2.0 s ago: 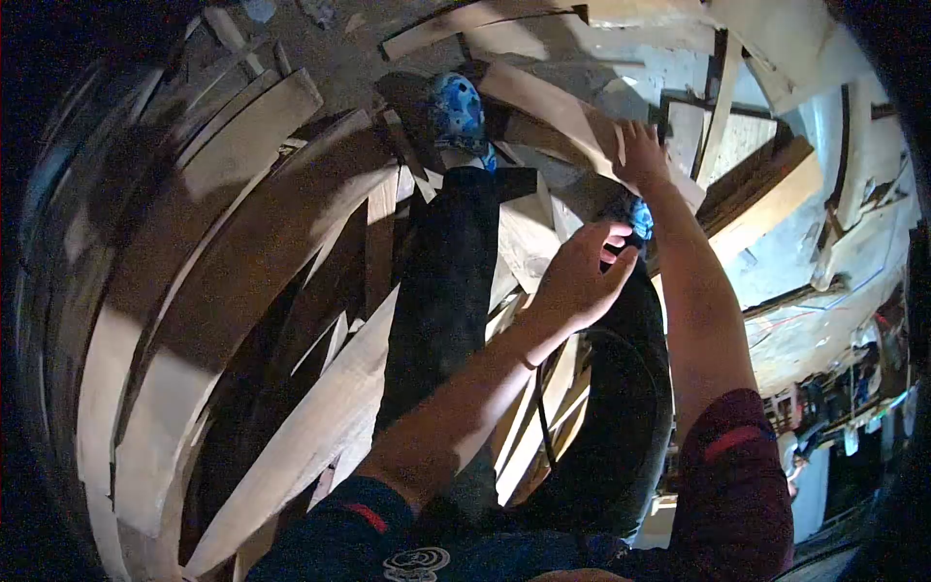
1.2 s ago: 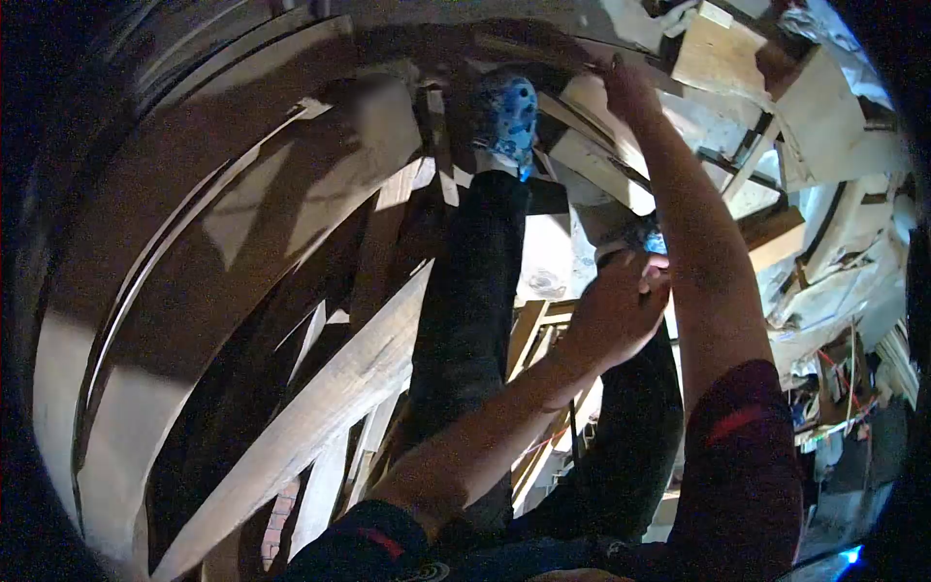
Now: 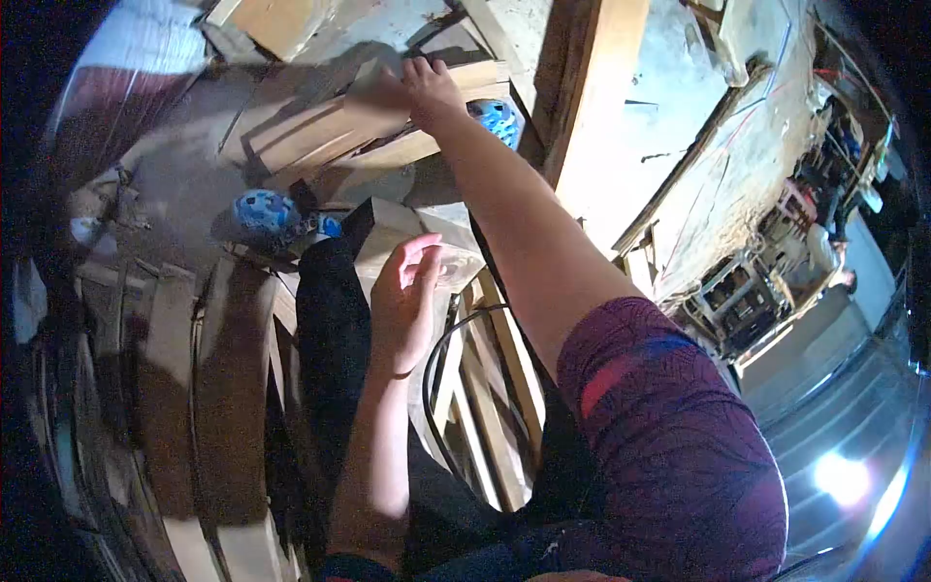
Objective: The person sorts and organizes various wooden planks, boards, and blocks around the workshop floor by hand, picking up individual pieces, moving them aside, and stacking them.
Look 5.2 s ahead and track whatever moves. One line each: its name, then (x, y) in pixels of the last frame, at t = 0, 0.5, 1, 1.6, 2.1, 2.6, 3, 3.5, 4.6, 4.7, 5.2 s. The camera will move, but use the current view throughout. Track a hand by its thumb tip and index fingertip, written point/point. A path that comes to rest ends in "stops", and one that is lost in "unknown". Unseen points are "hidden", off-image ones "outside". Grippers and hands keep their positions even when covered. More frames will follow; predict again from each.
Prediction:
flat light wooden slat: (371, 105) (478, 113) (660, 133) hidden hidden hidden hidden hidden hidden hidden hidden
narrow pale wooden slat: (495, 36) (495, 36) (495, 36) (487, 38) (456, 18) (502, 37) (605, 56) (713, 109) hidden hidden hidden
thin brown wooden strip: (346, 143) (346, 143) (346, 143) (346, 143) (346, 143) (346, 143) (346, 143) (346, 143) (484, 75) (617, 93) hidden
left hand: (434, 253)/(437, 238) (450, 214)/(456, 214) (506, 218)/(512, 231) (484, 250)/(486, 260) (454, 260)/(467, 270) (475, 250)/(482, 251) (471, 238)/(476, 240) (473, 242)/(480, 242) (401, 276)/(412, 266) (403, 274)/(414, 264) (398, 294)/(403, 297)
right hand: (402, 100)/(383, 67) (535, 172)/(555, 125) (642, 168)/(657, 174) (485, 48)/(502, 28) (476, 61)/(494, 35) (508, 91)/(524, 85) (586, 101)/(638, 66) (645, 95)/(667, 75) (529, 139)/(540, 123) (626, 152)/(632, 149) (416, 150)/(395, 130)

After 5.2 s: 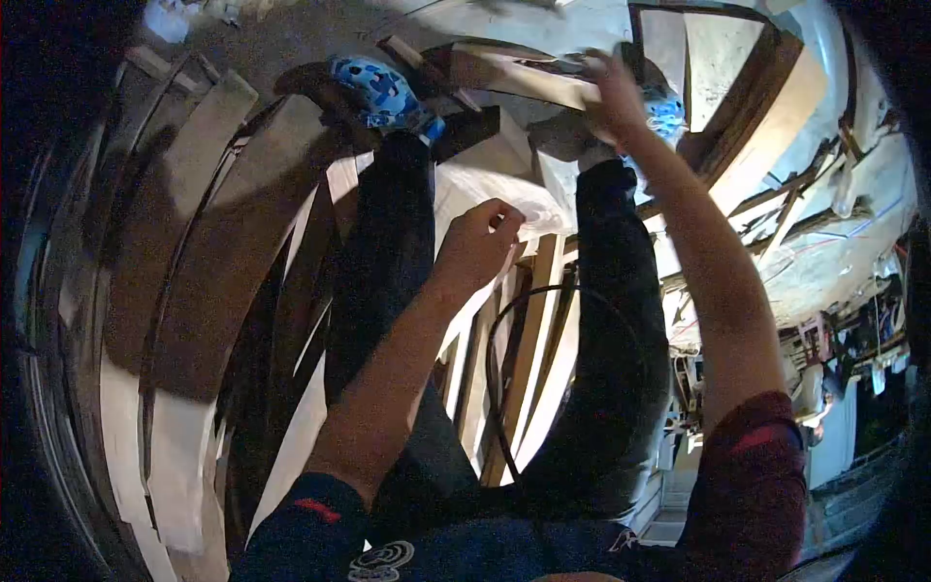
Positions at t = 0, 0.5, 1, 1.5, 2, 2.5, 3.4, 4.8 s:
short pale wooden block: (524, 79) (492, 55) (540, 21) (532, 23) (554, 51) stops
left hand: (520, 216)/(515, 221) (537, 246)/(541, 234) (533, 231)/(535, 208) (545, 208)/(546, 195) (518, 149)/(546, 166) (596, 174)/(595, 178) (482, 128)/(488, 136) (458, 20)/outside
right hand: (588, 90)/(580, 60) (490, 68)/(472, 38) (524, 33)/(522, 3) (528, 50)/(544, 16) (533, 182)/(518, 172) (473, 167)/(465, 152) (425, 191)/(442, 152) (548, 206)/(546, 179)

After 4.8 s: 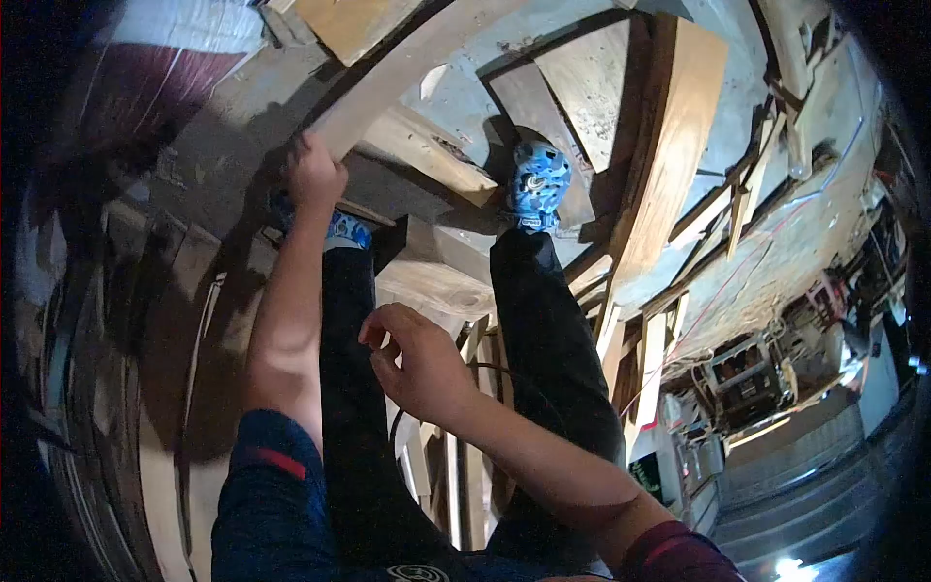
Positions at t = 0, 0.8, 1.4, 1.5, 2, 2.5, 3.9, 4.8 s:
long thin pale plank: (400, 70) (580, 154) (753, 174) stops
stack of square wooden boards: outside outside outside outside outside outside (438, 11) (489, 178)
left hand: (336, 162)/(312, 136) (323, 481)/(252, 405) (743, 140)/(728, 92) (645, 50)/(617, 16) outside outside outside/(375, 1) (505, 139)/(484, 139)
right hand: (380, 350)/(372, 331) (520, 543)/(519, 539) (712, 290)/(716, 288) (716, 284)/(723, 280) outside outside (542, 17)/(569, 17) (556, 219)/(565, 220)

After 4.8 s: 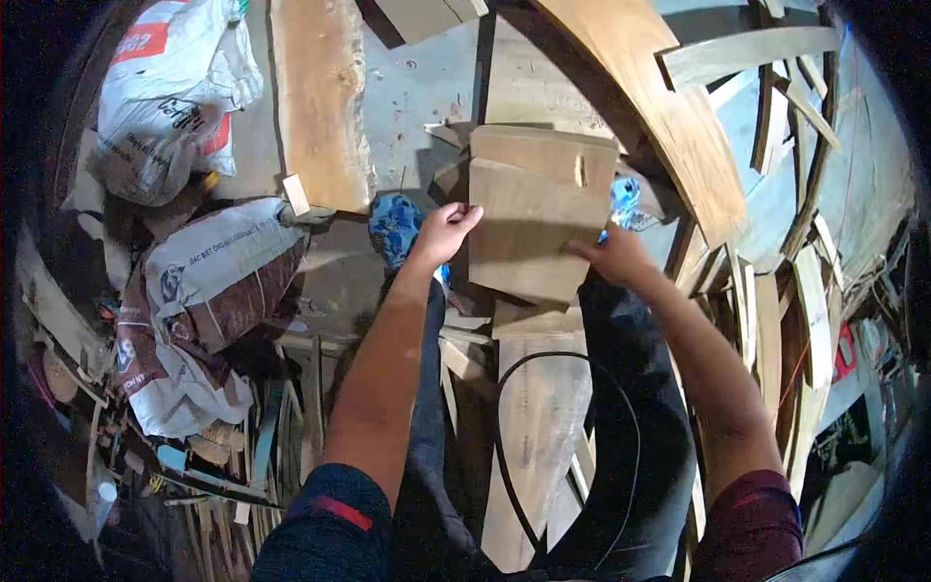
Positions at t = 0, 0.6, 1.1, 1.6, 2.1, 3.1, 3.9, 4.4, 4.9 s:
long wide pale plank: (429, 15) outside (312, 84) (326, 110) (340, 224) (340, 224) (340, 224) (352, 230) (348, 251)
wide orange-brown plank: (662, 109) (662, 109) (633, 59) (525, 22) (283, 159) (307, 143) (269, 199) (281, 190) (268, 212)
thick pale wooden plank: hidden hidden hidden (500, 108) (500, 108) (601, 54) (219, 181) (259, 191) (240, 213)
left hand: (483, 210)/(476, 215) (404, 5)/(424, 7) (346, 262)/(352, 261) (331, 237)/(333, 242) (255, 228)/(252, 214) (312, 203)/(281, 196) (213, 120)/(243, 110) (230, 101)/(267, 103) (212, 125)/(252, 112)
right hand: (574, 246)/(599, 233) (684, 133)/(702, 86) (678, 153)/(698, 81) (598, 177)/(611, 63) (254, 127)/(266, 76) (630, 110)/(657, 35) (273, 59)/(330, 45) (339, 74)/(325, 86) (317, 80)/(307, 91)

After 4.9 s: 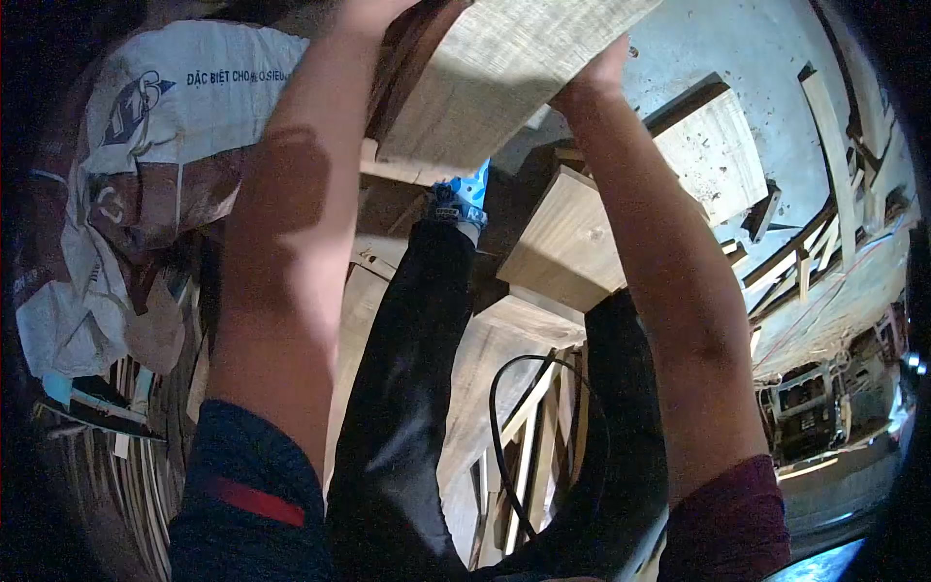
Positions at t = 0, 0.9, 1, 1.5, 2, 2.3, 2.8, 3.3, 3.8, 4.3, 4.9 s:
long wide pale plank: (393, 169) (447, 523) (456, 527) (489, 455) (562, 451) (499, 467) (424, 484) (380, 509) (386, 522) (372, 530) (318, 547)
wide orange-brown plank: (407, 73) outside outside (570, 511) (626, 481) (541, 487) (457, 507) (390, 520) (388, 531) (381, 535) (346, 552)
thick pale wooden plank: (502, 65) hidden hidden hidden outside outside outside outside outside (574, 522) outside
rough-edged orange wooden slab: hidden hidden hidden (356, 520) (437, 445) (386, 468) (334, 503) (293, 534) (299, 545) (309, 544) hidden
left hand: outside outside/(471, 463) outside/(464, 484) outside/(600, 473) (671, 403)/(583, 225) (560, 328)/(530, 249) (475, 371)/(452, 248) (387, 394)/(416, 291) (173, 244)/(192, 190) (530, 120)/(508, 137) (469, 100)/(498, 122)
right hand: (625, 5)/outside (698, 561)/(623, 517) (679, 570)/(602, 546) (795, 441)/(747, 404) (776, 404)/(738, 360) (744, 443)/(677, 401) (671, 490)/(595, 437) (605, 454)/(582, 355) (603, 431)/(578, 348) (621, 337)/(594, 264) (637, 357)/(633, 254)

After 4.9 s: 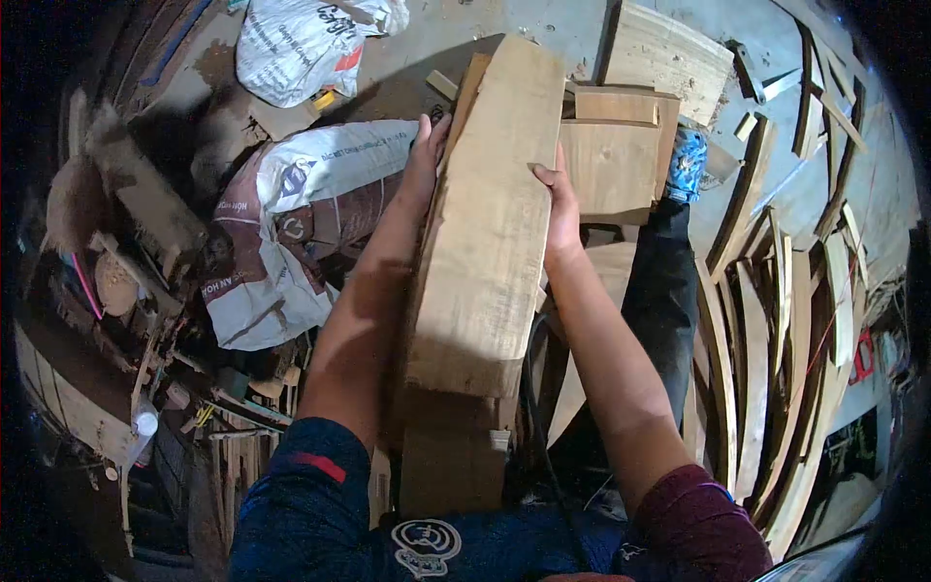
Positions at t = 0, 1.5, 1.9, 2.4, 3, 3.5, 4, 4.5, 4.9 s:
long wide pale plank: (454, 473) (625, 463) (696, 496) (596, 460) (437, 453) (401, 396) (400, 376) hidden hidden
wide orange-brown plank: (454, 410) (609, 398) (663, 447) (544, 408) (435, 417) hidden hidden hidden hidden
thick pale wooden plank: (487, 218) (548, 260) (555, 353) (480, 363) (430, 391) hidden hidden hidden hidden
rough-edged orange wooden slab: hidden (521, 461) (597, 506) (554, 465) (495, 436) (478, 399) (429, 382) (452, 404) (451, 416)
left hand: (433, 118)/(467, 118) (508, 274)/(513, 245) (540, 381)/(559, 340) (471, 393)/(489, 364) unknown
right hand: (543, 171)/(540, 135) (605, 243)/(571, 234) (576, 362)/(572, 339) (460, 349)/(489, 335) (413, 398)/(426, 380) (392, 415)/(403, 400) (400, 381)/(393, 369) (411, 393)/(405, 381) (388, 409)/(395, 393)

